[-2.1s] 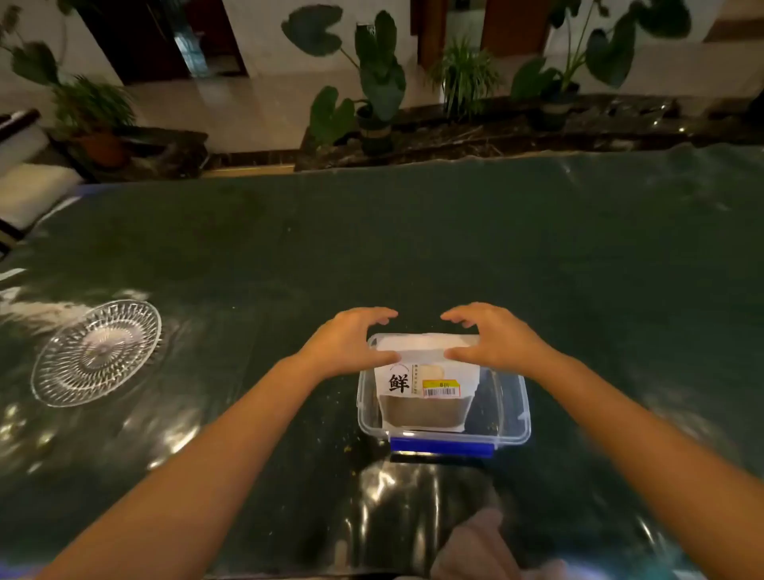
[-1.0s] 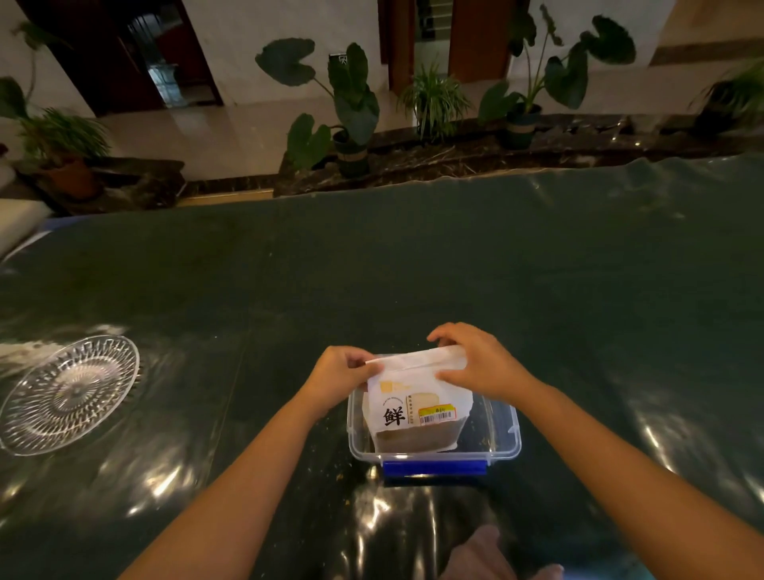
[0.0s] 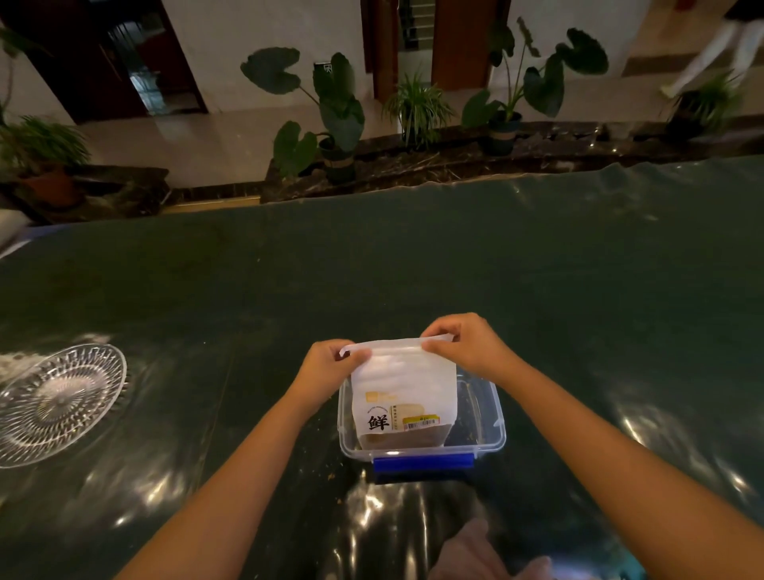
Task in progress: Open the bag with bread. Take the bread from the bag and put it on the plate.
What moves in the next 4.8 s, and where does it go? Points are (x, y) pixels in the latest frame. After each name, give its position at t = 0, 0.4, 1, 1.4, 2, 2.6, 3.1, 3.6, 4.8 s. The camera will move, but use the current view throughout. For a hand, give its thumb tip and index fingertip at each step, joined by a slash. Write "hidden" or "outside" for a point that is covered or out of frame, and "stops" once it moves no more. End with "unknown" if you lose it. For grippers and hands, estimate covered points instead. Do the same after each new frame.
bread slices with notched top: hidden hidden (397, 396) (397, 396) (397, 396) (397, 396) (388, 386) (396, 388) (417, 307)
left hand: (370, 352)/(371, 345) (392, 378)/(398, 363) (385, 442)/(387, 429) (387, 437)/(393, 427) (365, 356)/(357, 361) (352, 387)/(355, 397) (356, 381)/(358, 387) (361, 382)/(366, 387) (379, 321)/(378, 288)
right hand: (421, 343)/(417, 341) (420, 336)/(418, 336) (426, 306)/(426, 306) (408, 347)/(400, 339) (422, 397)/(428, 384) (400, 398)/(384, 383) (410, 393)/(393, 376) (406, 383)/(407, 374) (421, 270)/(402, 262)

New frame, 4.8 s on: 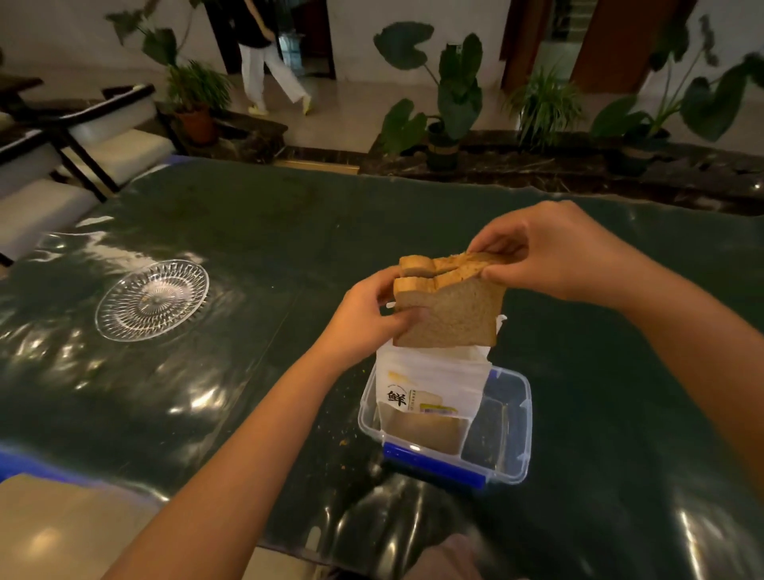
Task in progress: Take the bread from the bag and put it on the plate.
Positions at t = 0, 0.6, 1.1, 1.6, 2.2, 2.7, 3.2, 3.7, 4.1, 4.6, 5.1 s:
bread slices with notched top: (448, 304) (302, 304) (18, 350) (22, 304) (127, 268) (163, 258) (163, 259) (155, 264) (163, 273) (171, 276) (172, 278)
left hand: (423, 312)/(430, 279) (295, 298)/(290, 276) (69, 339)/(69, 320) (43, 306)/(50, 289) (124, 274)/(132, 261) (161, 262)/(171, 255) (160, 262)/(166, 257) (150, 270)/(156, 263) (151, 277)/(156, 270) (156, 275)/(162, 270) (157, 235)/(166, 224)
right hand: (479, 273)/(461, 259) (351, 298)/(359, 240) (129, 344)/(139, 300) (106, 308)/(116, 284) (165, 280)/(181, 268) (188, 265)/(203, 260) (185, 268)/(191, 265) (174, 276)/(174, 269) (179, 286)/(184, 281) (184, 281)/(197, 276) (171, 246)/(189, 235)

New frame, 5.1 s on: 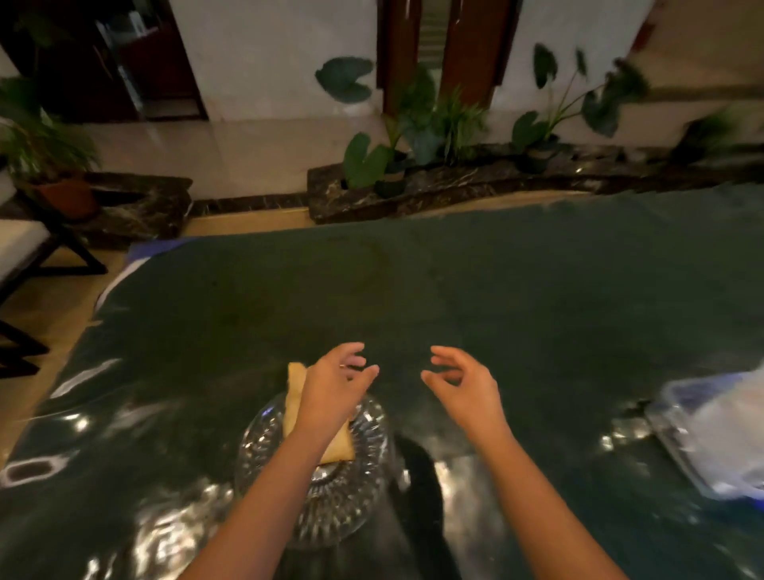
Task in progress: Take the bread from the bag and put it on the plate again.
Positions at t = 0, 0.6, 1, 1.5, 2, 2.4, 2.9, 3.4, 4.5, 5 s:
white paper bread bag: (731, 431) (731, 431) (731, 431) (731, 431) (720, 422) (746, 430) (760, 437) (753, 428) (752, 418) (743, 416)
square bread slices: (757, 451) (757, 451) (757, 451) (757, 451) (757, 451) (757, 451) (757, 451) (728, 429) outside outside
left hand: (374, 366)/(365, 345) outside outside outside outside outside outside outside outside outside
right hand: (423, 374)/(429, 349) outside outside outside outside outside outside (744, 432)/(717, 422) outside/(756, 402) outside

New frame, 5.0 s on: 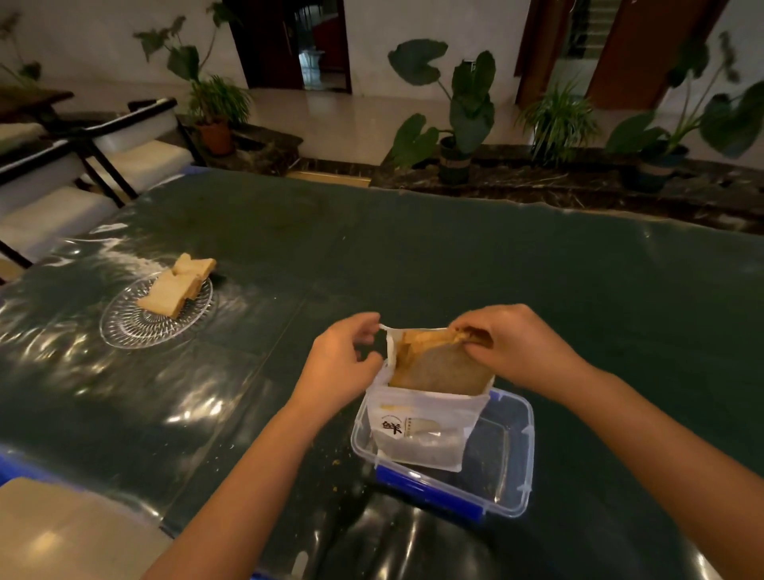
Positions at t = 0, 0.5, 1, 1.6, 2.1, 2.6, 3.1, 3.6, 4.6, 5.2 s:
square bread slices: (439, 364) (437, 314) (309, 295) outside (51, 328) (128, 297) (153, 300) (155, 301) (136, 312) (141, 317)
left hand: (382, 353)/(383, 311) (412, 307)/(422, 288) (290, 294)/(288, 280) outside (29, 325)/(35, 304) (110, 293)/(121, 280) (137, 297)/(150, 289) (144, 294)/(149, 279) (122, 310)/(119, 304) (127, 310)/(133, 305)
right hand: (460, 342)/(444, 335) (451, 284)/(434, 252) (347, 284)/(353, 251) (63, 308)/(76, 279) (91, 317)/(103, 303) (150, 296)/(159, 288) (162, 298)/(181, 293) (167, 298)/(180, 292) (152, 317)/(150, 310) (153, 320)/(167, 306)

